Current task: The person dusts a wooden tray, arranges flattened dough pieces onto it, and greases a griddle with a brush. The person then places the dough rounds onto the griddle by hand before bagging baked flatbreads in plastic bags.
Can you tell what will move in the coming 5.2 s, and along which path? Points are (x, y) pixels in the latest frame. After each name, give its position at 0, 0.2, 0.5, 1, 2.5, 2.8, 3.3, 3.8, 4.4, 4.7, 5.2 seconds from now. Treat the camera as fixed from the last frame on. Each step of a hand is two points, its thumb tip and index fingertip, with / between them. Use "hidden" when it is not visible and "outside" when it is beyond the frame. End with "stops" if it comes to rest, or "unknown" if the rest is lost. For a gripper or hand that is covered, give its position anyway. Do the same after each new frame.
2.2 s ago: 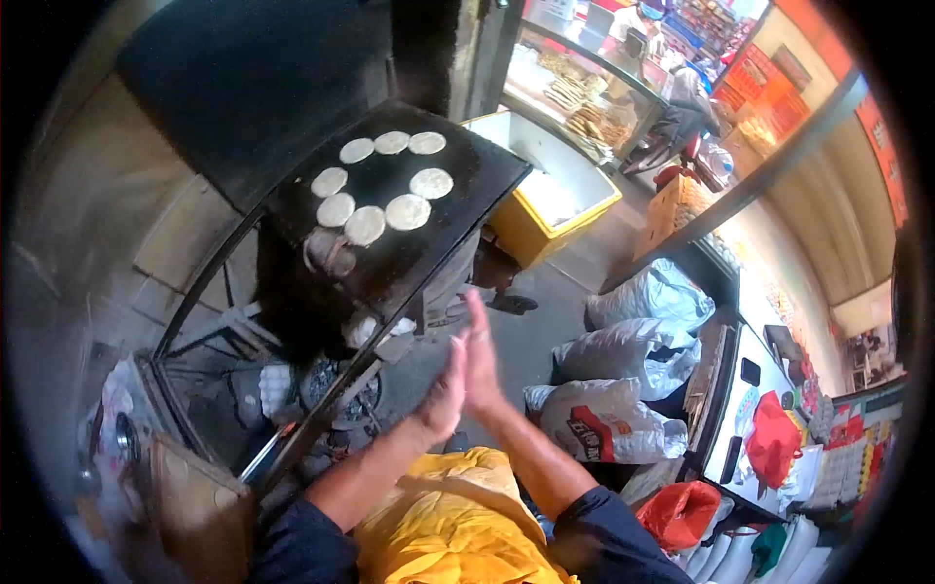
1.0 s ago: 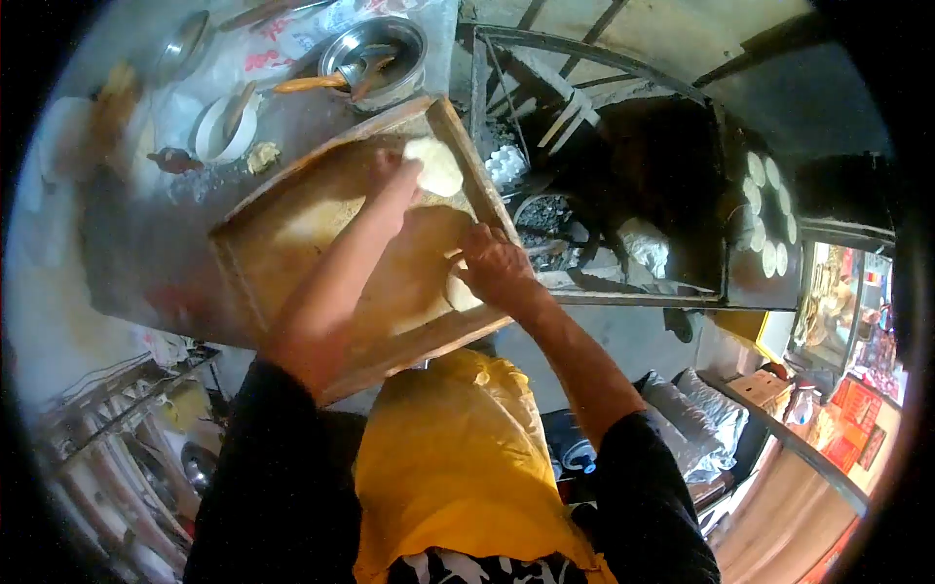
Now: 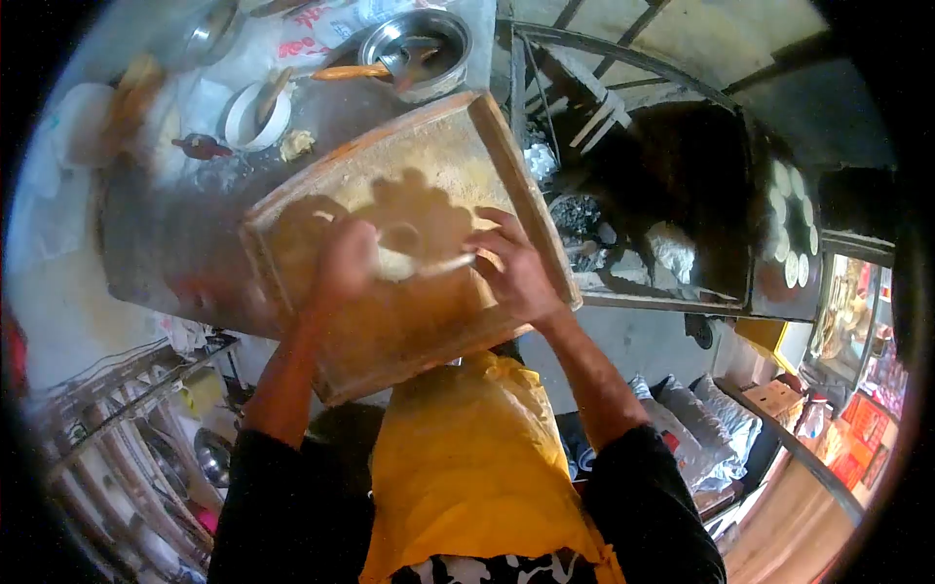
flattened dough round: (392, 263) (362, 259) (485, 227) (724, 342) (763, 238) (778, 241) (792, 229) stops
flattened dough round: (446, 264) (522, 232) (701, 246) (730, 334) (778, 278) (800, 218) stops
left hand: (364, 249)/(362, 232) (354, 254)/(367, 226) (442, 189)/(503, 176) (777, 318)/(778, 344) (787, 225)/(778, 227) (804, 226)/(796, 230) (793, 247)/(803, 234) (793, 259)/(801, 235) (793, 239)/(803, 222) (796, 246)/(808, 225) (813, 352)/(818, 346)
right hand: (486, 251)/(476, 235) (560, 220)/(520, 203) (769, 329)/(733, 230) (737, 396)/(772, 373) (806, 280)/(802, 273) (821, 256)/(815, 254) (805, 273)/(809, 271) (799, 277)/(805, 269) (807, 277)/(813, 272) (815, 294)/(826, 293) (877, 389)/(882, 394)

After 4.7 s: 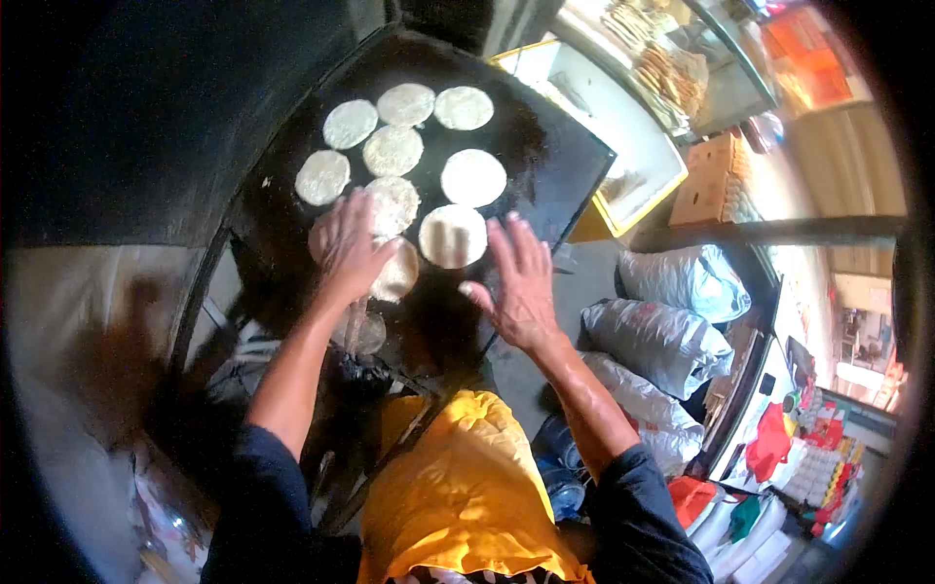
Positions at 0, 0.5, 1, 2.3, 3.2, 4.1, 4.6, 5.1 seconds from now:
left hand: (395, 245)/(371, 194) (565, 370)/(575, 338) (585, 351)/(583, 332) (673, 244)/(670, 236) (803, 416)/(799, 382) (574, 390)/(563, 389) (575, 404)/(559, 396) (591, 398)/(576, 387)
right hand: (470, 285)/(504, 225) (814, 408)/(853, 384) (588, 480)/(589, 483) (688, 311)/(674, 310) (752, 378)/(735, 363) (737, 449)/(732, 449) (737, 468)/(731, 481) (757, 468)/(755, 468)

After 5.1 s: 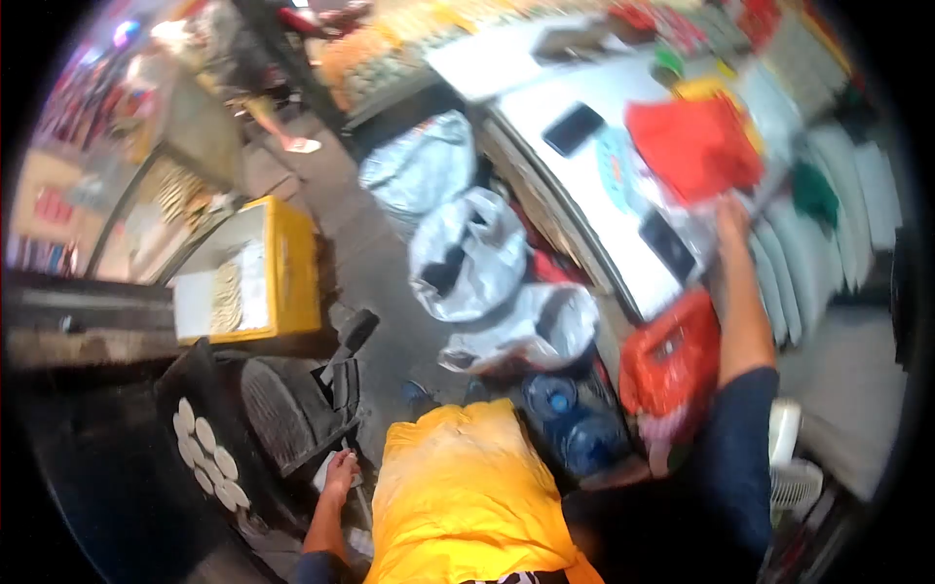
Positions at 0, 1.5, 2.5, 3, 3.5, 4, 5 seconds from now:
bunch of clear plastic bags: (690, 216) (497, 378) (610, 252) (606, 178) (606, 178) (606, 178) hidden
clear plastic bag: hidden (477, 406) (393, 397) (326, 383) (224, 354) (190, 315) (174, 267)
left hand: (353, 453)/(351, 449) (508, 361)/(514, 324) (370, 370)/(372, 365) (269, 378)/(277, 379) (214, 359)/(191, 338) (185, 312)/(183, 305) (173, 269)/(162, 260)
right hand: (718, 196)/(718, 198) (536, 341)/(530, 328) (652, 222)/(658, 209) (381, 345)/(356, 350) (213, 336)/(215, 336) (177, 294)/(183, 300) (167, 257)/(170, 260)

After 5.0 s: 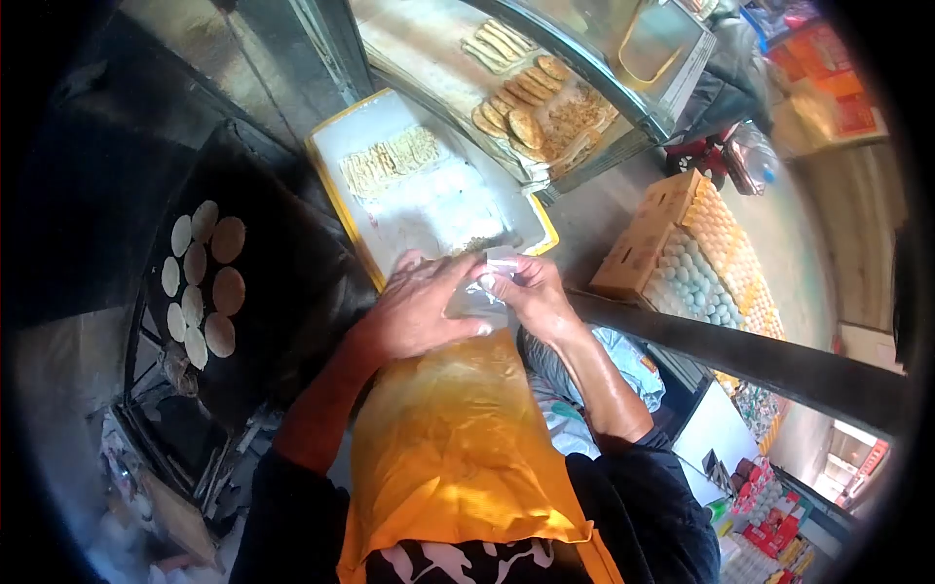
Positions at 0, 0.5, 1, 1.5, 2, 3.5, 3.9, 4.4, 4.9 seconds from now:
clear plastic bag: (479, 314) (421, 355) (389, 287) (456, 240) (474, 258) (411, 218) (437, 215) (426, 179) (435, 173)
pair of baked flatbreads: (526, 128) (526, 128) (526, 128) (526, 122) (540, 146) (434, 223) (456, 231) (430, 191) (442, 183)
left hand: (474, 313)/(474, 256) (412, 316)/(414, 314) (382, 265)/(384, 263) (410, 251)/(413, 234) (428, 260)/(433, 247) (394, 232)/(391, 179) (413, 215)/(428, 187) (402, 186)/(408, 163) (412, 184)/(414, 161)
right hand: (485, 274)/(478, 268) (438, 305)/(432, 316) (419, 333)/(429, 343) (506, 128)/(532, 117) (516, 139)/(546, 135) (436, 210)/(438, 194) (452, 230)/(457, 217) (523, 113)/(516, 123) (520, 106)/(513, 114)

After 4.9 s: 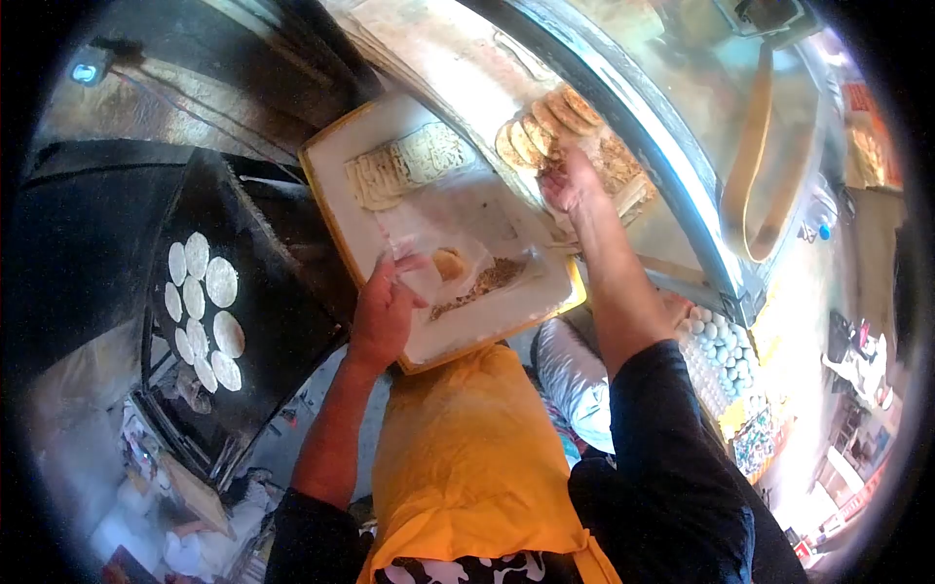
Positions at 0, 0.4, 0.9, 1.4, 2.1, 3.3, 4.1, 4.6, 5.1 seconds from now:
clear plastic bag: (435, 269) (439, 278) (430, 281) (411, 288) (399, 262) (399, 277) (436, 284) (446, 321) (456, 353)
pair of baked flatbreads: (447, 264) (451, 273) (436, 277) (413, 283) (410, 251) (407, 275) (462, 309) (472, 357) hidden
stack of baked flatbreads: (530, 136) (530, 136) (530, 136) (530, 136) (522, 129) (531, 151) (537, 243) (539, 264) (444, 311)
left hand: (404, 287)/(410, 246) (412, 295)/(416, 252) (403, 307)/(408, 260) (385, 318)/(383, 264) (366, 304)/(369, 252) (369, 313)/(367, 248) (385, 320)/(395, 260) (406, 339)/(420, 277) (419, 377)/(421, 294)
right hand: (563, 140)/(553, 151) (568, 124)/(544, 137) (558, 118)/(544, 131) (553, 118)/(536, 125) (554, 113)/(537, 114) (562, 147)/(543, 142) (578, 267)/(549, 232) (578, 289)/(553, 252) (422, 351)/(424, 315)

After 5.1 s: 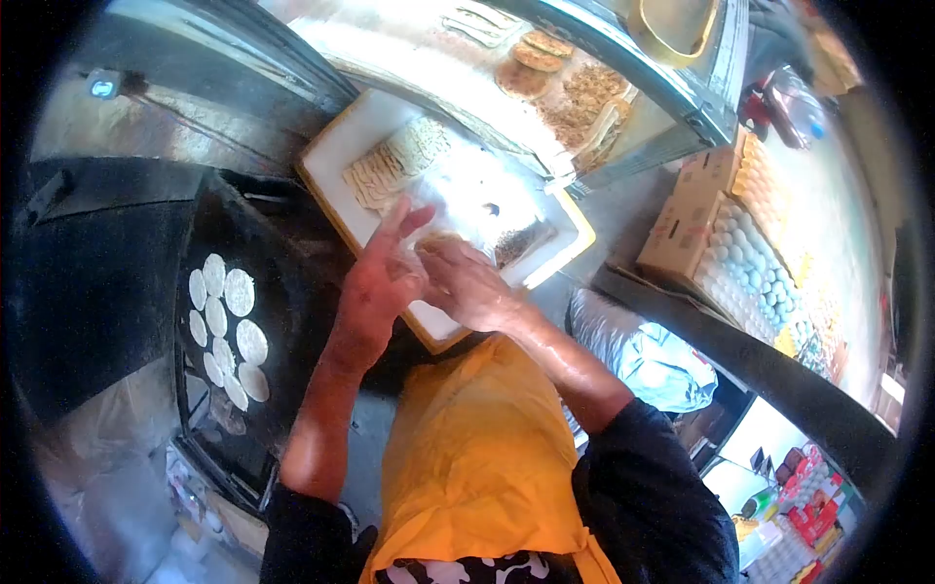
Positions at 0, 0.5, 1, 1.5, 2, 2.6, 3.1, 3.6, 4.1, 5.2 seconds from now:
clear plastic bag: (443, 251) (389, 347) (421, 411) (417, 421) (742, 223) (741, 78) (740, 51) (731, 54) hidden hidden
stack of baked flatbreads: (443, 251) (389, 345) (423, 410) (405, 430) (740, 240) (741, 81) (742, 55) (732, 56) hidden hidden
left hand: (408, 280)/(398, 201) (321, 354)/(314, 290) (376, 397)/(395, 371) (466, 459)/(494, 448) (425, 227)/(447, 157) outside outside outside outside (320, 489)/(307, 485)
right hand: (427, 293)/(422, 256) (497, 319)/(487, 314) (439, 394)/(449, 362) (532, 427)/(524, 363) (779, 149)/(778, 156) (776, 53)/(773, 49) (756, 15)/(754, 9) (736, 12)/(732, 14) (662, 139)/(668, 134) (535, 364)/(539, 359)

